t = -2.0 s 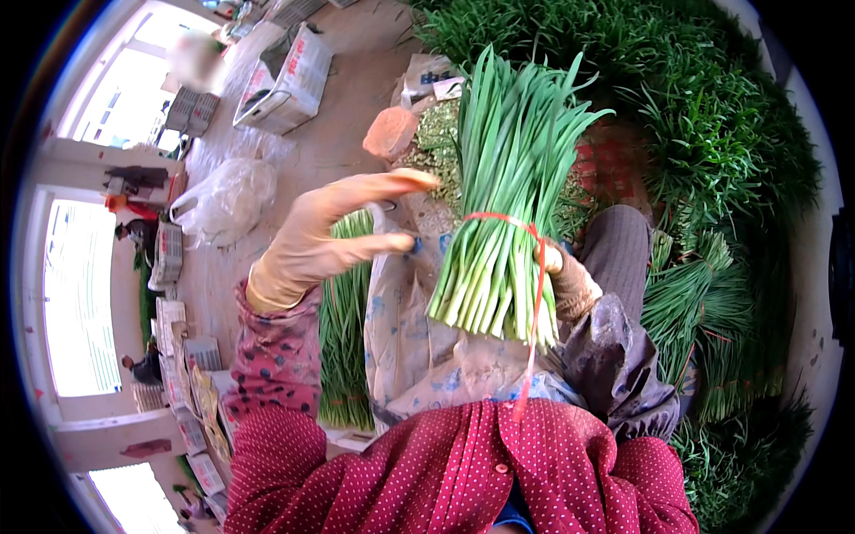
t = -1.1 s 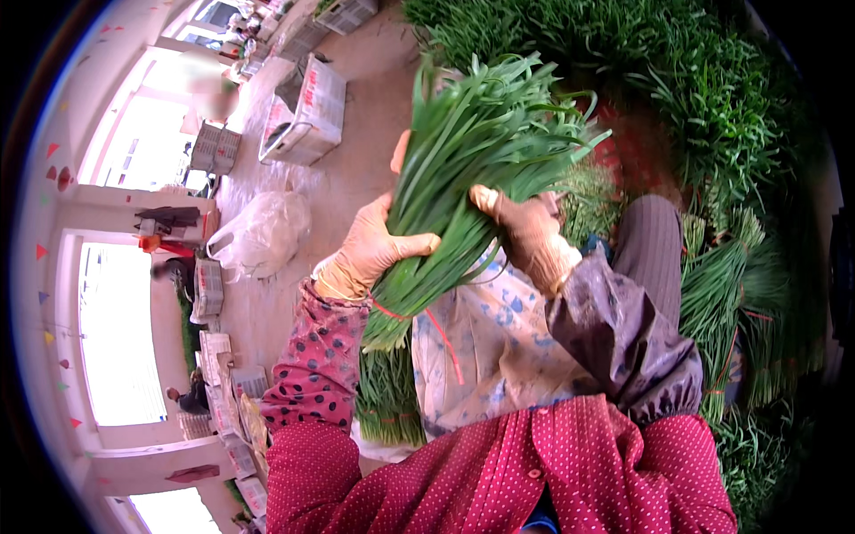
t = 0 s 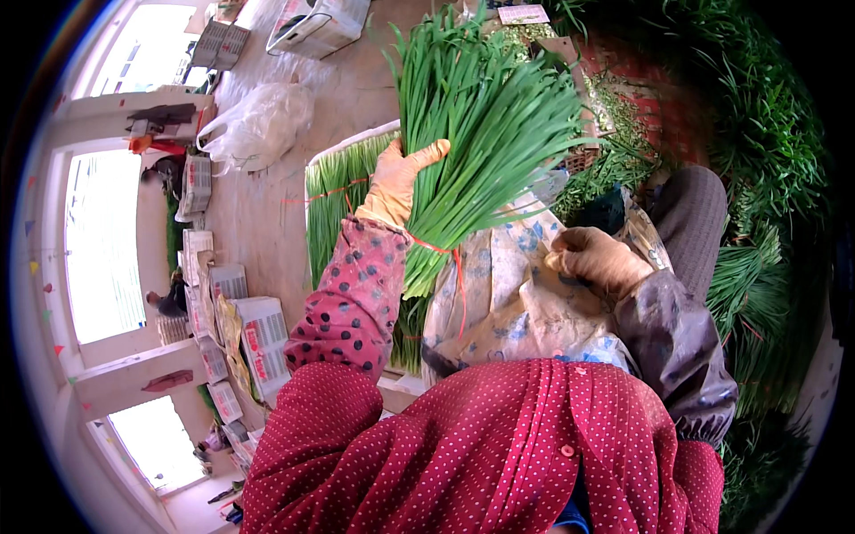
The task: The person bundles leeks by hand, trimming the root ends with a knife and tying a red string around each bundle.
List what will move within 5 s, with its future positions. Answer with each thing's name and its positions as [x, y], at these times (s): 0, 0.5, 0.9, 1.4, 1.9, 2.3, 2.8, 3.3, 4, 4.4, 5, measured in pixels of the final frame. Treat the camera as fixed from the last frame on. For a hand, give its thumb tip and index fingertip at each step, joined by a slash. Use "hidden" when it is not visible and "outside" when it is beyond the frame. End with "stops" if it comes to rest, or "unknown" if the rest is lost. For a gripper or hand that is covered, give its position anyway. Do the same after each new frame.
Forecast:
leek bundle tied with red string: [468, 160] [467, 161] [477, 156] [476, 158] [473, 167] [499, 161] [470, 177] [471, 170] [471, 161] [476, 157] [518, 185]
left hand: [444, 143]/[438, 132] [440, 141]/[437, 128] [448, 140]/[446, 129] [464, 140]/[459, 131] [455, 257]/[415, 177] [462, 247]/[455, 186] [452, 250]/[442, 181] [441, 246]/[442, 190] [453, 250]/[430, 176] [467, 264]/[413, 182] [475, 262]/[458, 186]
right hand: [549, 253]/[550, 246] [492, 228]/[484, 212] [477, 194]/[478, 173] [480, 187]/[481, 176] [500, 161]/[504, 161] [410, 266]/[383, 245] [495, 118]/[491, 97] [559, 157]/[545, 134] [573, 126]/[578, 106] [487, 133]/[526, 112] [622, 120]/[648, 125]

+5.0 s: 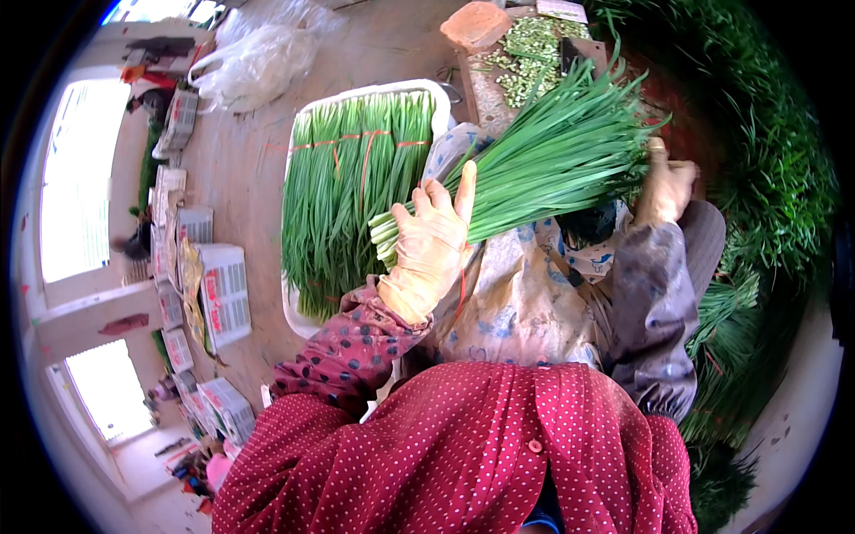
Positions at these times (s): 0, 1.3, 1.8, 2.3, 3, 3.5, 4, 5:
leek bundle tied with red string: [528, 174] [505, 179] [534, 174] [493, 180] [447, 153] [379, 141] [393, 135] [378, 145]
left hand: [465, 243]/[468, 161] [439, 268]/[406, 189] [442, 269]/[412, 197] [452, 259]/[396, 200] [417, 264]/[409, 155] [295, 181]/[318, 148] [293, 182]/[333, 134] [308, 141]/[333, 124]
right hand: [647, 138]/[668, 150] [542, 180]/[552, 156] [457, 256]/[437, 210] [503, 200]/[461, 159] [455, 189]/[451, 135] [434, 216]/[431, 166] [390, 229]/[398, 204] [559, 104]/[540, 61]

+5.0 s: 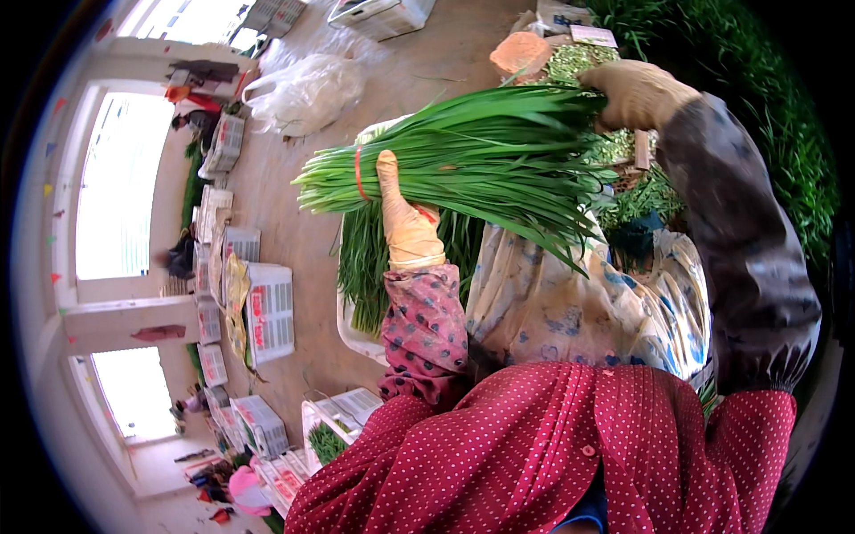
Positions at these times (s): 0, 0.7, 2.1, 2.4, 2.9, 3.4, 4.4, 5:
leek bundle tied with red string: [448, 160] [454, 144] [464, 124] [461, 123] [456, 128] [467, 134] stops
left hand: [380, 153]/[400, 143] [419, 143]/[422, 131] [474, 154]/[455, 135] [493, 161]/[463, 131] [509, 152]/[476, 121] [491, 156]/[455, 131] [508, 162]/[471, 133] [511, 156]/[471, 129]
right hand: [605, 122]/[585, 83] [519, 177]/[515, 151] [521, 161]/[522, 157] [516, 136]/[524, 144] [497, 108]/[502, 109] [626, 212]/[621, 183] [519, 127]/[521, 126] [488, 142]/[489, 150]

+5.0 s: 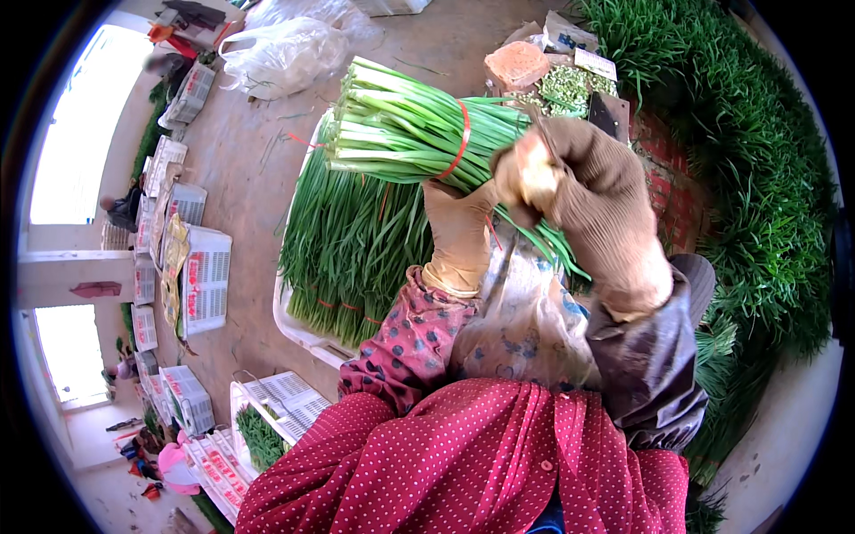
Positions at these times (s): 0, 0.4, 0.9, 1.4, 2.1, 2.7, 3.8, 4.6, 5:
leek bundle tied with red string: [474, 147] [495, 149] [504, 162] [472, 149] [551, 117] [548, 95] [382, 279] [408, 273] [409, 296]
left hand: [507, 177]/[473, 140] [490, 171]/[471, 140] [439, 159]/[430, 141] [483, 173]/[451, 133] [530, 108]/[499, 39] [513, 80]/[482, 8] [423, 316]/[425, 293] [438, 347]/[384, 290] [416, 355]/[380, 300]
right hand: [514, 171]/[511, 178] [534, 238]/[527, 219] [558, 291]/[553, 274] [538, 223]/[547, 126] [592, 140]/[575, 72] [591, 104]/[577, 36] [369, 257]/[380, 251] [438, 236]/[391, 233] [445, 235]/[408, 238]

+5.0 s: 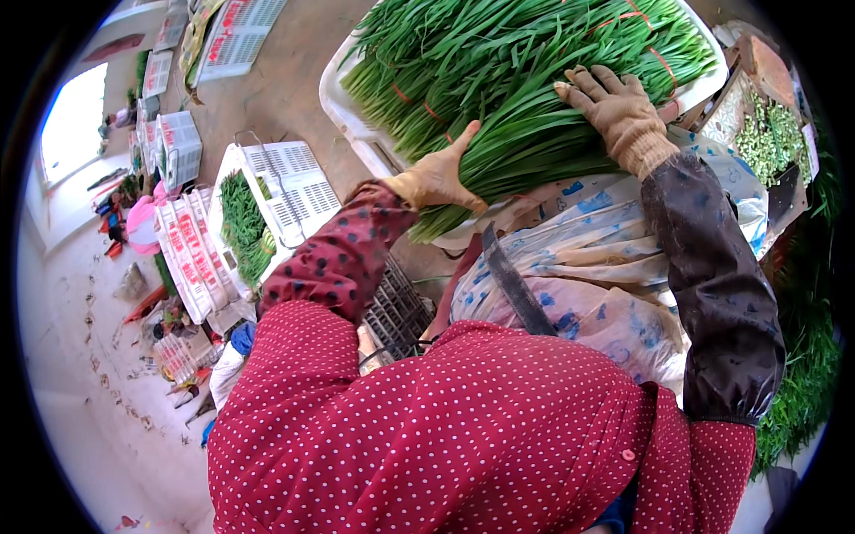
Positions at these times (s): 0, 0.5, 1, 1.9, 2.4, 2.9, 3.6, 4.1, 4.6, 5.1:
leek bundle tied with red string: [528, 147] [541, 149] [544, 142] [526, 127] [568, 156] hidden hidden hidden hidden hidden
left hand: [483, 208]/[473, 121] [459, 174]/[448, 124] [473, 218]/[460, 144] [460, 184]/[441, 125] [683, 96]/[702, 31] [733, 244]/[755, 227] [731, 266]/[748, 239] [733, 259]/[750, 229] [819, 305]/[825, 276] [763, 107]/[760, 119]
right hand: [602, 114]/[559, 83] [658, 116]/[644, 68] [609, 189]/[604, 183] [577, 101]/[574, 99] [765, 250]/[776, 239] [774, 282]/[779, 282] unknown

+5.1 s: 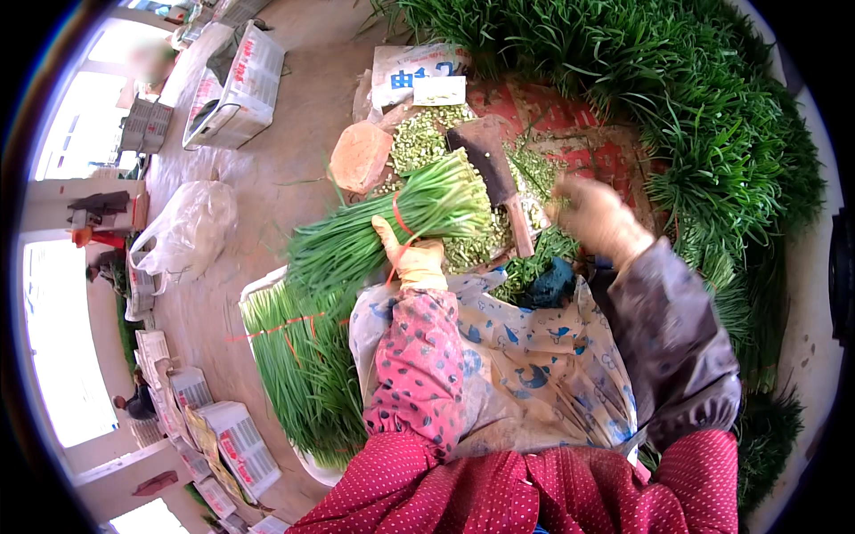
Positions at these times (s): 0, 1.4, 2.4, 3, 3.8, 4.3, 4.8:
cleaver with wooden handle: [486, 160] [481, 157] [511, 129] [494, 199] [484, 173] [502, 159] [501, 216]
left hand: [370, 218]/[398, 198] [459, 254]/[451, 173] [461, 242]/[449, 166] [461, 240]/[453, 170] stops
right hand: [546, 206]/[557, 179] [518, 227]/[527, 202] [537, 209]/[539, 189] [506, 287]/[518, 253] [493, 244]/[501, 231] [509, 216]/[513, 202] [500, 291]/[512, 273]

